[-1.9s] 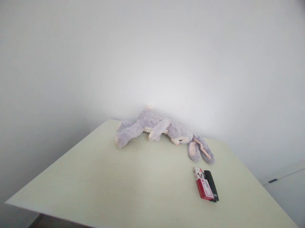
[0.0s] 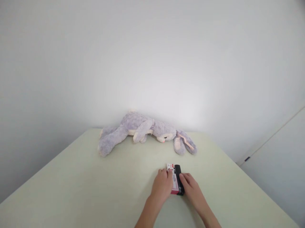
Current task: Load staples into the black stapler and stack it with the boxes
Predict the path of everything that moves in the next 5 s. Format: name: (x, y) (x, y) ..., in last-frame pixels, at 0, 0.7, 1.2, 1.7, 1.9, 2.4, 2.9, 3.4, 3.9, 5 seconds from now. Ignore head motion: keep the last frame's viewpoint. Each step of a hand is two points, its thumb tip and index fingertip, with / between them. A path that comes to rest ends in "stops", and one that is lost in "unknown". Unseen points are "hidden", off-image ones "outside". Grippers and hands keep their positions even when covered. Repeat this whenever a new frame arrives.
black stapler: (179, 179) (167, 190) (167, 191) (166, 191) (167, 189) (146, 184) (158, 188) stops
red and white staple box: (175, 182) (130, 192) (123, 181) (124, 172) stops
red and white staple box: (174, 192) (132, 196) (112, 196) (107, 194) stops
red staple box with staple picture: (174, 194) (138, 194) (135, 200) (136, 198) (137, 198) (144, 208) (147, 206) (151, 206) (138, 209) (148, 206)
small white staple remover box: (171, 168) (140, 178) (140, 179) (140, 176) (142, 160) stops
left hand: (174, 170)/(174, 175) (133, 192)/(131, 181) (114, 195)/(121, 181) (139, 193)/(142, 183) (138, 197)/(137, 183) (143, 217)/(145, 193) (132, 216)/(141, 202) (134, 217)/(140, 203) (135, 218)/(142, 199) (143, 209)/(145, 196)
right hand: (180, 174)/(178, 179) (166, 188)/(168, 182) (165, 193)/(167, 183) (166, 195)/(169, 187) (169, 193)/(169, 183) (145, 182)/(144, 183) (178, 190)/(175, 196) (160, 197)/(163, 200) (136, 193)/(138, 192) unknown

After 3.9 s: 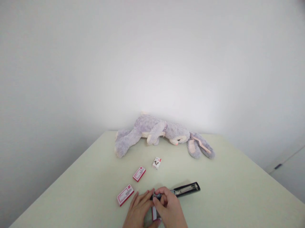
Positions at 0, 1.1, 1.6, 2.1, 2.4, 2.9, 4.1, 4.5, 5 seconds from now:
black stapler: (177, 192) (177, 192) (162, 191) (167, 191) (167, 191) (170, 165) (158, 172) (155, 197) (120, 191)
red and white staple box: (139, 174) (139, 174) (139, 174) (139, 174) (140, 174) (144, 176) (145, 174) (141, 182) (111, 177)
red and white staple box: (125, 195) (125, 195) (125, 195) (126, 193) (131, 191) hidden hidden hidden hidden
red staple box with staple picture: (156, 213) (166, 211) (165, 211) (136, 211) (133, 198) (147, 193) (147, 189) (147, 199) (113, 196)
small white staple remover box: (157, 163) (157, 163) (157, 163) (157, 163) (157, 163) (157, 163) (151, 177) (148, 184) (116, 179)
left hand: (153, 223)/(158, 203) (161, 214)/(161, 200) (167, 222)/(160, 200) (136, 214)/(132, 201) (135, 196)/(136, 177) (149, 191)/(145, 180) (148, 187)/(148, 174) (142, 200)/(143, 185) (111, 192)/(113, 180)

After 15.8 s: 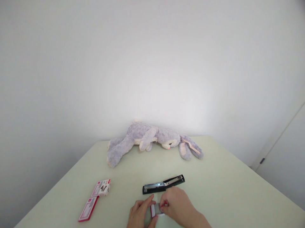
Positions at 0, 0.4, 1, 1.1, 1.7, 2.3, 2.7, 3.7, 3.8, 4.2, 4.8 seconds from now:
black stapler: (164, 185) (164, 185) (164, 185) (163, 185) (169, 191) (169, 192) (170, 193) (162, 189) (165, 185) (168, 198) (162, 199)
red staple box with staple picture: (158, 210) (161, 209) (167, 210) (166, 210) (164, 211) (164, 211) (164, 211) (164, 211) (161, 210) (150, 204) (151, 211)
strip of silver staples: (163, 205) (170, 198) (164, 197) (163, 196) (157, 195) (156, 196) (157, 196) hidden hidden hidden hidden
left hand: (152, 219)/(154, 196) (153, 219)/(154, 196) (153, 204)/(154, 199) (148, 198)/(148, 190) (155, 206)/(155, 196) (155, 206)/(155, 196) (155, 205)/(156, 195) (158, 213)/(166, 207) (167, 220)/(177, 218) (144, 221)/(151, 188) (96, 205)/(90, 199)
right hand: (166, 208)/(162, 208) (171, 204)/(167, 204) (171, 219)/(169, 210) (168, 216)/(166, 211) (161, 199)/(157, 197) (164, 206)/(160, 198) (182, 191)/(180, 191) (165, 192)/(164, 189) (167, 187)/(166, 185) (166, 193)/(164, 190) (161, 195)/(160, 191)

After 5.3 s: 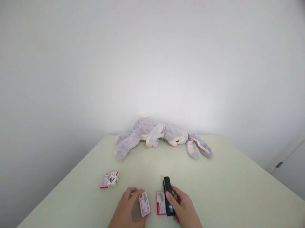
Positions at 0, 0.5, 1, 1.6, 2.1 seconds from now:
red and white staple box: (105, 181) (105, 181) (104, 199) (162, 202) (161, 202)
red and white staple box: (144, 204) (165, 211) stops
small white staple remover box: (112, 180) (112, 180) (112, 180) (112, 180) (135, 178)
left hand: (140, 215)/(145, 192) (145, 193)/(147, 177) (106, 206)/(110, 187) (162, 211)/(161, 184) (135, 175)/(133, 179)
right hand: (167, 192)/(166, 187) (168, 193)/(166, 189) (168, 193)/(166, 189) (173, 194)/(170, 188) (166, 217)/(171, 189)

